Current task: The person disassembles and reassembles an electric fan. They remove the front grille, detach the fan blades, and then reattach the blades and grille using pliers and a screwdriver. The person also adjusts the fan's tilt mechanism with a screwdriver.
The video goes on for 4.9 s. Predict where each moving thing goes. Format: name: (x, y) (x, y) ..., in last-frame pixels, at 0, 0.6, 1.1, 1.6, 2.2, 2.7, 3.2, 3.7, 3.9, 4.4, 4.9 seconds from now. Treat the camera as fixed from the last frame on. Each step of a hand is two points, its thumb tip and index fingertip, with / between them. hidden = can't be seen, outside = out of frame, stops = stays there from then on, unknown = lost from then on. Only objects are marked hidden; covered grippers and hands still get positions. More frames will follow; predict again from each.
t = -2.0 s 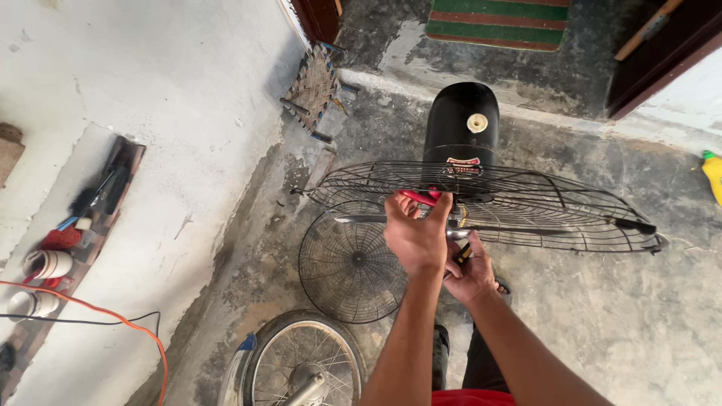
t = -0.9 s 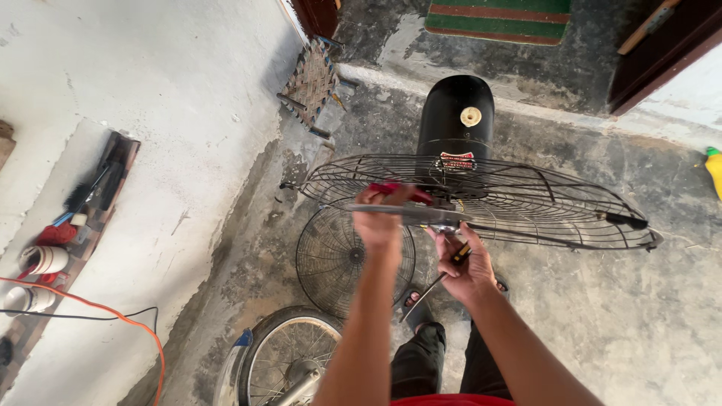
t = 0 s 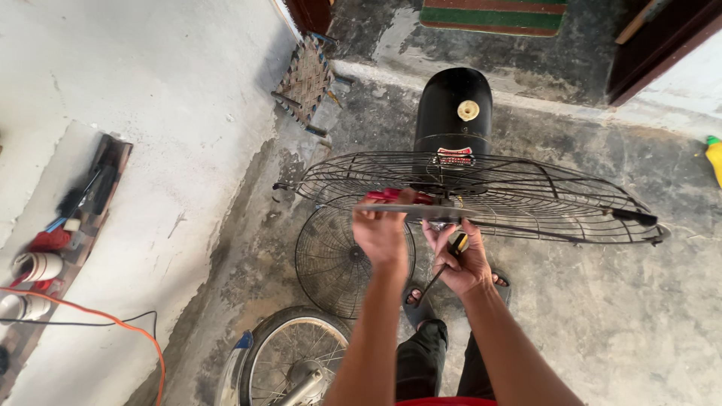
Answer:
red-handled pliers: (397, 197) (442, 201) (388, 183) (414, 196) (433, 210) (384, 211) (412, 216) (361, 218) (369, 217) (390, 226) (386, 228)
black and yellow screwdriver: (443, 266) (425, 285) (439, 255) (458, 237) (415, 287) (438, 262) (403, 290) (417, 270) (431, 261) (403, 300) (388, 308)
black fan blade assembly with chrome hub: (447, 217) (445, 217) (443, 206) (451, 212) (444, 213) (441, 215) (428, 221) (417, 229) (426, 222) (426, 222) (415, 232)
left hand: (407, 190)/(390, 194) (468, 195)/(431, 192) (393, 184)/(387, 181) (437, 195)/(411, 192) (452, 207)/(417, 208) (389, 202)/(377, 206) (434, 209)/(400, 205) (378, 217)/(352, 213) (358, 212)/(352, 214) (406, 224)/(376, 216) (404, 226)/(376, 220)
right hand: (468, 220)/(434, 223) (466, 213)/(436, 206) (467, 206)/(444, 209) (469, 210)/(443, 213) (464, 214)/(435, 214) (461, 210)/(443, 213) (456, 219)/(424, 209) (433, 221)/(415, 220) (441, 221)/(430, 226) (446, 223)/(428, 215) (438, 221)/(408, 218)

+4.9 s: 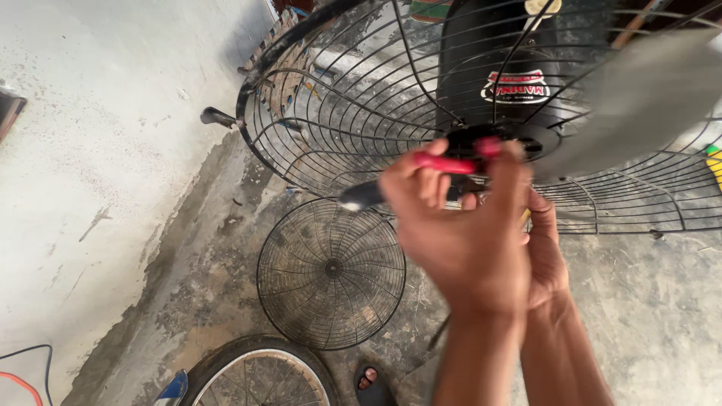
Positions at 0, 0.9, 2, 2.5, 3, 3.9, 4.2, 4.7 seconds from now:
red-handled pliers: (465, 161) (442, 149) (448, 139) (432, 166) (424, 163) (425, 161) (405, 194) (424, 182)
black and yellow screwdriver: (444, 325) (505, 242) (499, 222) (479, 246) (492, 246) (501, 246) (495, 257) (487, 260)
black fan blade assembly with chrome hub: (491, 189) (508, 179) (494, 180) (485, 187) (490, 185) (497, 189) (482, 191) (491, 193)
left hand: (509, 151)/(442, 150) (439, 135)/(390, 147) (469, 128)/(404, 137) (428, 152)/(374, 163) (450, 143)/(387, 144) (469, 157)/(410, 157) (380, 181)/(387, 184) (420, 170)/(373, 180)
right hand: (539, 164)/(476, 168) (542, 167)/(494, 177) (521, 173)/(488, 179) (521, 179)/(474, 188) (525, 167)/(491, 186) (528, 164)/(470, 178) (502, 185)/(489, 202) (531, 182)/(478, 200)

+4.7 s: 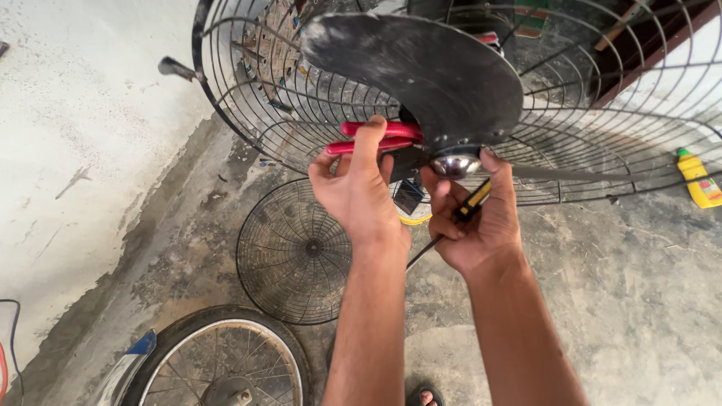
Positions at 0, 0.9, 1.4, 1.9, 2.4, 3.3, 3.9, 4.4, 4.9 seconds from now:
red-handled pliers: (386, 138) (385, 119) (386, 104) (394, 96) (387, 104) (404, 98) (399, 102) (395, 105) (338, 92)
black and yellow screwdriver: (450, 223) (441, 203) (443, 209) (441, 215) (442, 219) (446, 219) (446, 225) (453, 230) (468, 232)
black fan blade assembly with chrome hub: (455, 159) (451, 141) (453, 147) (455, 152) (454, 154) (465, 158) (463, 160) (469, 161) (480, 147)
left hand: (377, 120)/(341, 139) (354, 99)/(381, 119) (370, 85)/(382, 94) (390, 76)/(389, 97) (380, 84)/(387, 92) (386, 76)/(390, 95) (386, 70)/(387, 82) (395, 79)/(397, 88) (303, 74)/(313, 84)
right hand: (491, 147)/(444, 167) (488, 125)/(441, 141) (488, 131)/(442, 148) (489, 136)/(440, 148) (489, 136)/(445, 150) (502, 146)/(449, 156) (496, 143)/(459, 163) (504, 145)/(459, 163) (511, 136)/(469, 167)

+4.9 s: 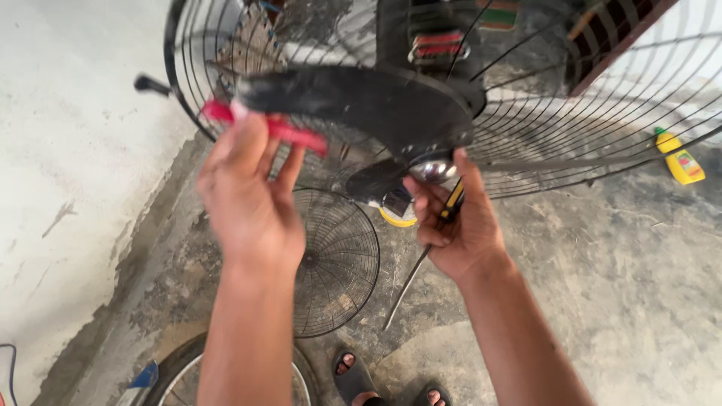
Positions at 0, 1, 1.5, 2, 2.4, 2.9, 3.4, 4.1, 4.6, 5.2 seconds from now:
red-handled pliers: (288, 133) outside outside (693, 134) (622, 109) (650, 126) (711, 220) outside outside outside
black and yellow screwdriver: (430, 245) outside outside (693, 121) (684, 82) (685, 90) outside outside (388, 395) (384, 365)
black fan blade assembly with chrome hub: (434, 165) (484, 129) stops
left hand: (253, 120)/(263, 128) outside outside outside (619, 114)/(556, 114) (624, 85)/(616, 112) (647, 177)/(662, 165) outside outside (363, 396)/(358, 391)
right hand: (460, 154)/(427, 183) outside/(692, 125) (696, 49)/(698, 79) (641, 113)/(620, 138) (602, 88)/(589, 105) (646, 114)/(618, 128) (713, 196)/(652, 197) outside (420, 389)/(413, 381) (418, 335)/(413, 331)

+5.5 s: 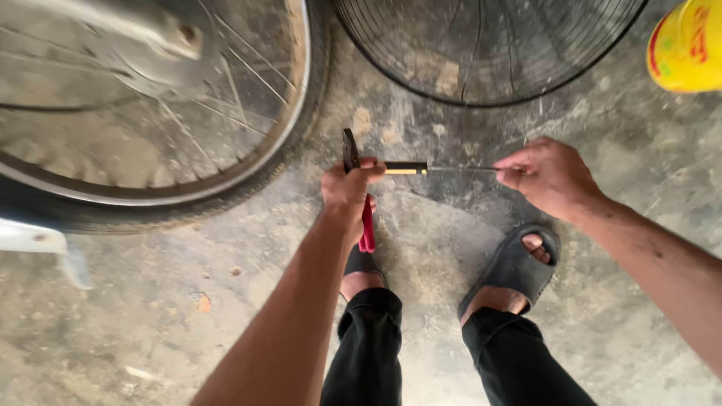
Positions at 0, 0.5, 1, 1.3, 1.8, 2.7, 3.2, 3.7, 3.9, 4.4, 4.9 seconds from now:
red-handled pliers: (359, 191) (366, 197) (371, 199) (378, 198) (432, 187) hidden hidden hidden hidden hidden hidden
black and yellow screwdriver: (434, 169) (430, 175) (439, 175) (415, 185) stops
left hand: (381, 168)/(374, 166) (385, 180)/(380, 174) (390, 183)/(386, 178) (395, 173)/(388, 178) (441, 137)/(432, 163) unknown
right hand: (499, 180)/(497, 171) (489, 180)/(487, 175) (505, 186)/(501, 180) (452, 201)/(453, 186) (418, 215)/(418, 196) unknown

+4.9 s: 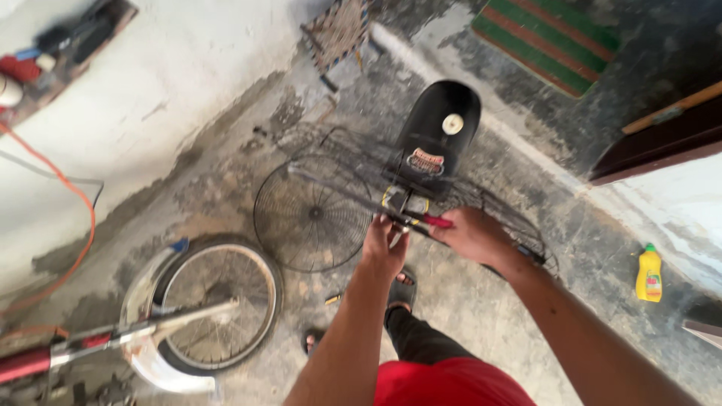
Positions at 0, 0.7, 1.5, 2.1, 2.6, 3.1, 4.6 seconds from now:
red-handled pliers: (433, 221) (440, 213) (435, 221) (437, 214) (438, 225) (440, 224) (304, 275)
black fan blade assembly with chrome hub: (394, 217) (394, 219) (396, 217) (397, 218) (397, 219) (393, 221) (270, 307)
left hand: (393, 219)/(390, 212) (385, 214)/(396, 214) (386, 211)/(397, 216) (390, 211)/(399, 208) (390, 213)/(396, 208) (386, 214)/(394, 209) (289, 281)/(287, 270)
right hand: (430, 234)/(445, 241) (436, 226)/(451, 231) (439, 233)/(452, 240) (436, 230)/(447, 232) (436, 232)/(449, 233) (440, 236)/(448, 235) (281, 298)/(296, 284)

